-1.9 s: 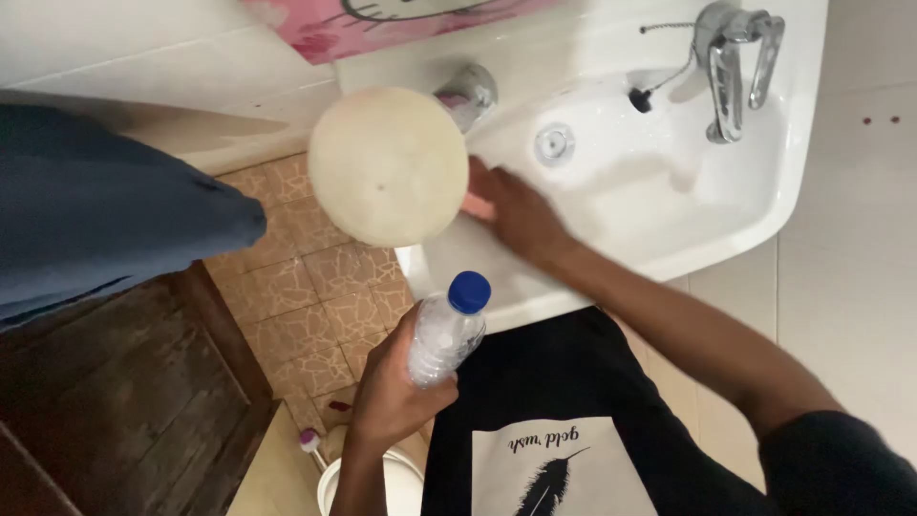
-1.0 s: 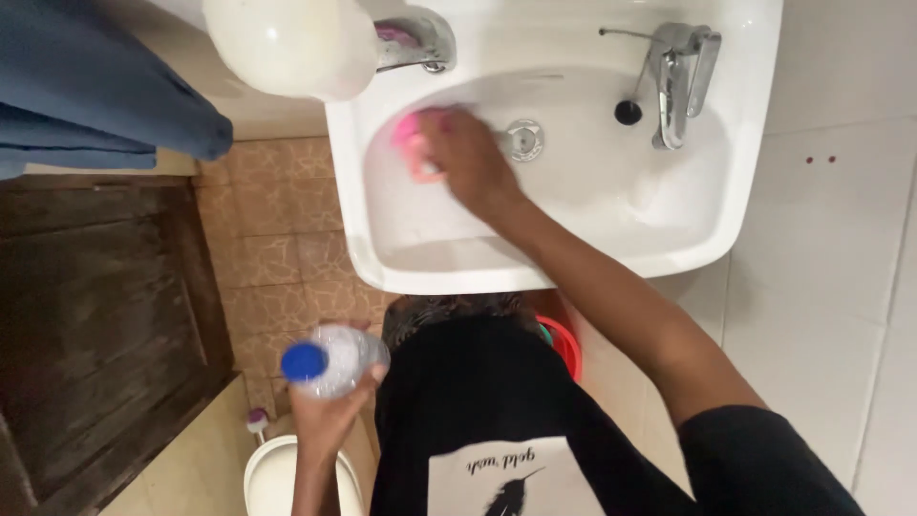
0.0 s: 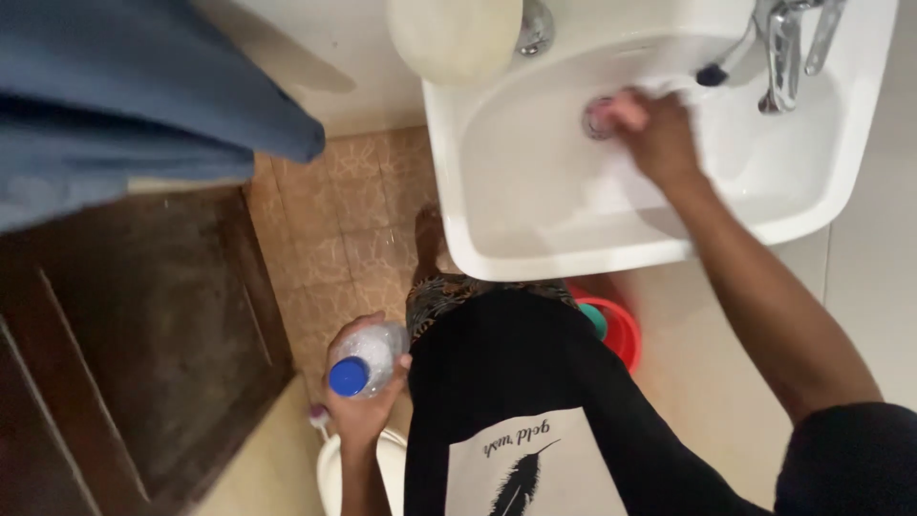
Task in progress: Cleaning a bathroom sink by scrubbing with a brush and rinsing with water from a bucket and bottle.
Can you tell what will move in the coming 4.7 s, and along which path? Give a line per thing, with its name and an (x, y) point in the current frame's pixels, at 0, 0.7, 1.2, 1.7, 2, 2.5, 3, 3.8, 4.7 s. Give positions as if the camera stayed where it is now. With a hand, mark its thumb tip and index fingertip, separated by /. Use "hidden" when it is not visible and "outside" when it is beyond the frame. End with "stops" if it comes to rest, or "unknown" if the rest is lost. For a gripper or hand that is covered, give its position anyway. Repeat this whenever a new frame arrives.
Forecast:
clear plastic bottle with blue cap: (367, 358) (329, 283) (322, 286) (388, 311) (436, 336) (369, 388) (314, 334) (359, 106) (411, 230)
pink scrub brush: (616, 115) (668, 166) (679, 207) (683, 240) (716, 162) (499, 125) (526, 143) (583, 13) (541, 130)
chrome swivel tap with cream bulb-shaped top: (457, 29) (457, 29) (457, 29) (457, 29) (457, 29) (457, 29) (457, 29) outside (637, 27)
left hand: (408, 355)/(369, 322) (361, 293)/(339, 246) (353, 303)/(338, 252) (437, 316)/(406, 259) (485, 331)/(436, 282) (416, 372)/(348, 350) (356, 331)/(310, 290) (389, 143)/(365, 7) (420, 266)/(437, 195)
right hand: (592, 124)/(600, 119) (649, 179)/(690, 172) (650, 211)/(650, 225) (710, 246)/(723, 245) (704, 175)/(745, 151) (498, 130)/(496, 110) (510, 160)/(522, 150) (581, 22)/outside (520, 160)/(555, 122)

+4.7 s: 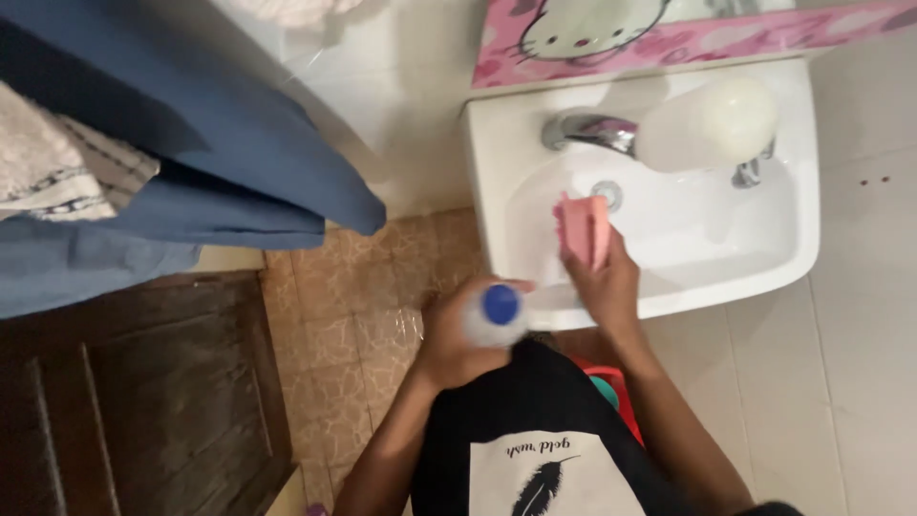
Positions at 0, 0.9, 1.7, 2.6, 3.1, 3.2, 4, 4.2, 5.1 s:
clear plastic bottle with blue cap: (494, 315) (358, 358) (412, 353) (450, 473) (461, 509) (463, 490) (546, 352) (560, 359) (620, 263)
pink scrub brush: (582, 229) (509, 255) (502, 233) (671, 361) (754, 322) (657, 350) (550, 232) (613, 256) (658, 237)
left hand: (502, 346)/(517, 286) (376, 375)/(369, 331) (419, 374)/(428, 330) (460, 491)/(454, 445) outside/(464, 475) (483, 502)/(467, 453) (574, 351)/(530, 321) (590, 341)/(538, 328) (627, 282)/(627, 229)
right hand: (566, 253)/(593, 223) (502, 273)/(510, 251) (498, 251)/(503, 237) (666, 368)/(667, 347) (747, 326)/(762, 333) (654, 348)/(668, 358) (555, 247)/(548, 227) (615, 256)/(597, 253) (666, 241)/(665, 228)

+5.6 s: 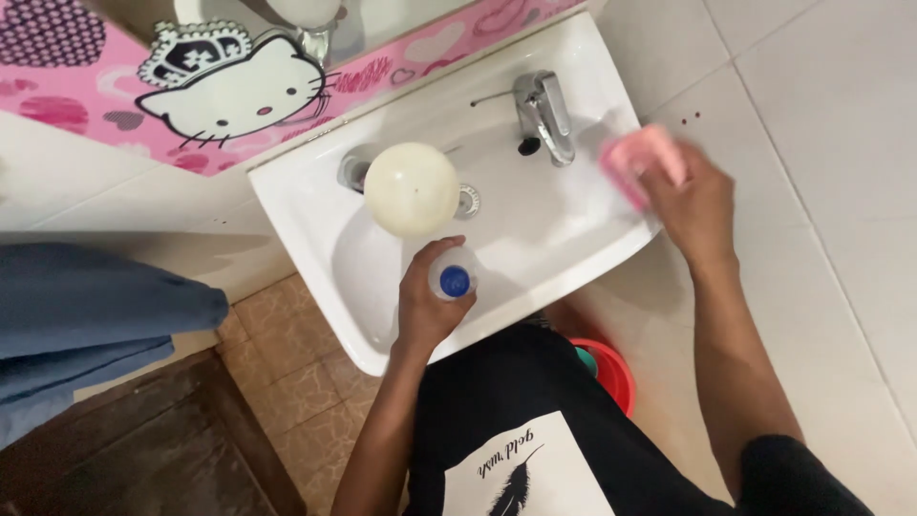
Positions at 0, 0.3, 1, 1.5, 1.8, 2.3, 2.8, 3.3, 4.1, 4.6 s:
clear plastic bottle with blue cap: (453, 275) (458, 275) (462, 269) (461, 271) (451, 276) (334, 431) (299, 457) (324, 450) (327, 442) (334, 456)
pink scrub brush: (640, 163) (593, 122) (566, 38) (569, 82) (603, 171) (377, 284) (382, 306) hidden hidden (415, 314)
left hand: (472, 286)/(452, 241) (476, 286)/(454, 239) (476, 287)/(455, 238) (476, 288)/(453, 239) (468, 287)/(440, 245) (381, 429)/(312, 415) (334, 459)/(274, 436) (352, 460)/(305, 421) (350, 454)/(306, 410) (358, 469)/(310, 428)
right hand: (625, 185)/(634, 158) (593, 133)/(606, 95) (562, 50)/(568, 32) (592, 85)/(593, 79) (622, 183)/(622, 150) (388, 297)/(368, 273) (393, 321)/(371, 305) (458, 194)/(447, 182) (465, 194)/(469, 164) (419, 326)/(407, 316)

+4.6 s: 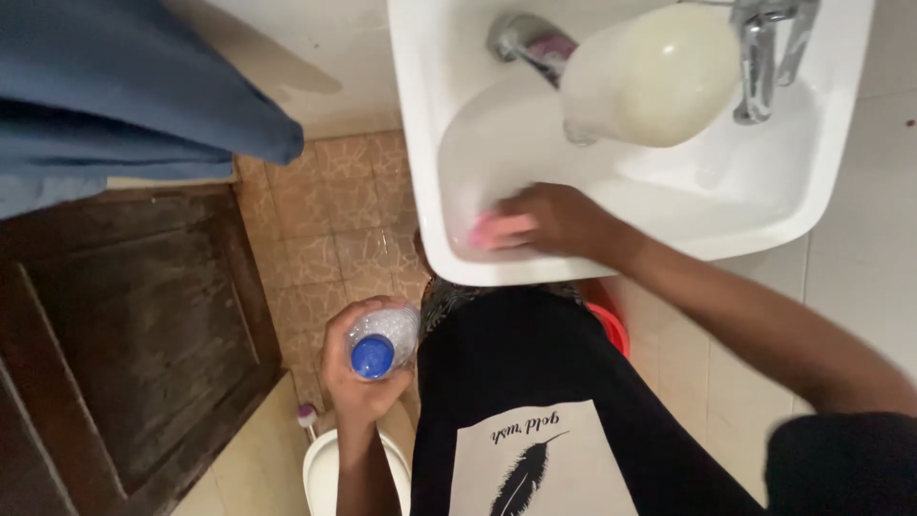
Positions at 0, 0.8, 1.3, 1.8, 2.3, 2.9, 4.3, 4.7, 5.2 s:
clear plastic bottle with blue cap: (383, 341) (391, 339) (377, 336) (383, 326) (410, 309) (438, 310) stops
pink scrub brush: (500, 229) (523, 192) (544, 192) (552, 132) (511, 176) (485, 225) (500, 240) (528, 231) (550, 226)
left hand: (400, 362)/(369, 304) (409, 358)/(382, 305) (394, 353)/(364, 302) (405, 345)/(372, 293) (424, 330)/(404, 273) (445, 329)/(445, 281) (454, 326)/(433, 279) (450, 318)/(438, 281) (451, 310)/(437, 278)
right hand: (500, 243)/(489, 228) (535, 218)/(508, 202) (541, 209)/(539, 187) (547, 154)/(546, 135) (541, 155)/(534, 135) (495, 243)/(477, 210) (497, 273)/(490, 254) (549, 251)/(530, 228) (548, 253)/(536, 233)

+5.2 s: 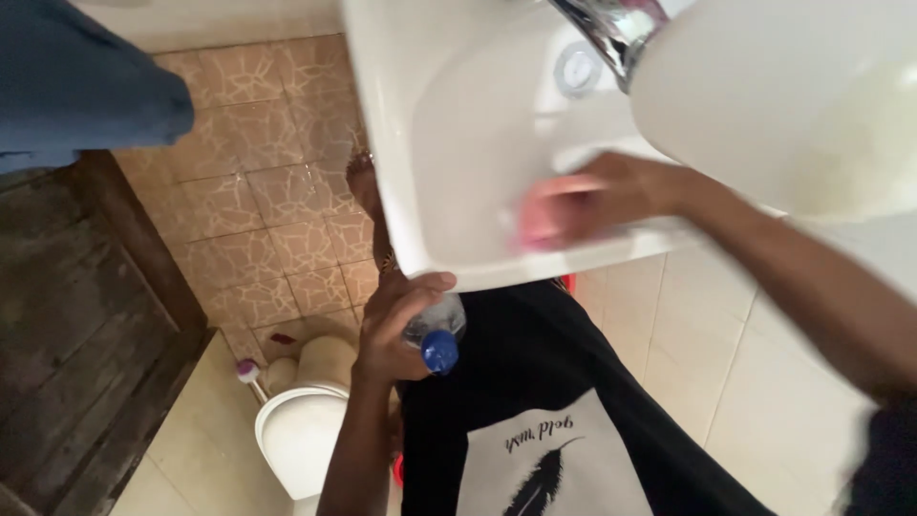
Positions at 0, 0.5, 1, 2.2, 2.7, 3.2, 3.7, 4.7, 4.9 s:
clear plastic bottle with blue cap: (434, 328) (429, 327) (423, 321) (424, 320) (438, 312) (439, 310) (425, 315) (415, 325) (405, 339)
pink scrub brush: (555, 211) (507, 214) (643, 232) (566, 189) (498, 216) (518, 157) (517, 170) (515, 197) (636, 104)
left hand: (452, 323)/(436, 294) (451, 323)/(427, 292) (451, 342)/(431, 296) (435, 334)/(426, 288) (459, 321)/(420, 287) (453, 319)/(424, 284) (442, 326)/(409, 287) (430, 339)/(401, 293) (421, 354)/(391, 313)
right hand: (557, 247)/(536, 217) (490, 256)/(495, 229) (618, 231)/(652, 222) (578, 218)/(563, 166) (507, 244)/(475, 203) (525, 164)/(530, 156) (700, 85)/(713, 45) (539, 218)/(526, 179) (616, 139)/(604, 119)

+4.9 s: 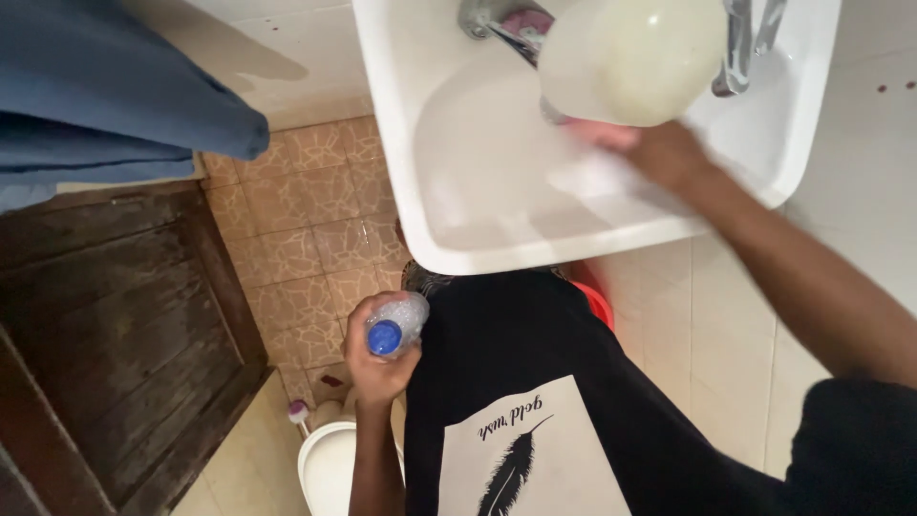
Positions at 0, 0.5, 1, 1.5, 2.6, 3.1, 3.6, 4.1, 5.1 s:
clear plastic bottle with blue cap: (397, 322) (395, 313) (399, 299) (402, 308) (460, 340) (387, 344) (330, 360) (287, 365) (243, 355)
pink scrub brush: (598, 133) (497, 115) (565, 97) (604, 72) (603, 29) (691, 61) (534, 124) (549, 99) (607, 95)
left hand: (412, 340)/(385, 296) (414, 327)/(380, 286) (412, 319)/(377, 271) (416, 324)/(381, 276) (475, 368)/(423, 311) (412, 358)/(352, 318) (356, 382)/(291, 338) (311, 385)/(243, 348) (268, 376)/(203, 337)
right hand: (581, 161)/(575, 148) (511, 153)/(517, 129) (529, 89)/(532, 76) (584, 75)/(567, 85) (592, 51)/(612, 53) (675, 62)/(679, 57) (538, 118)/(530, 110) (574, 81)/(547, 91) (620, 85)/(599, 80)

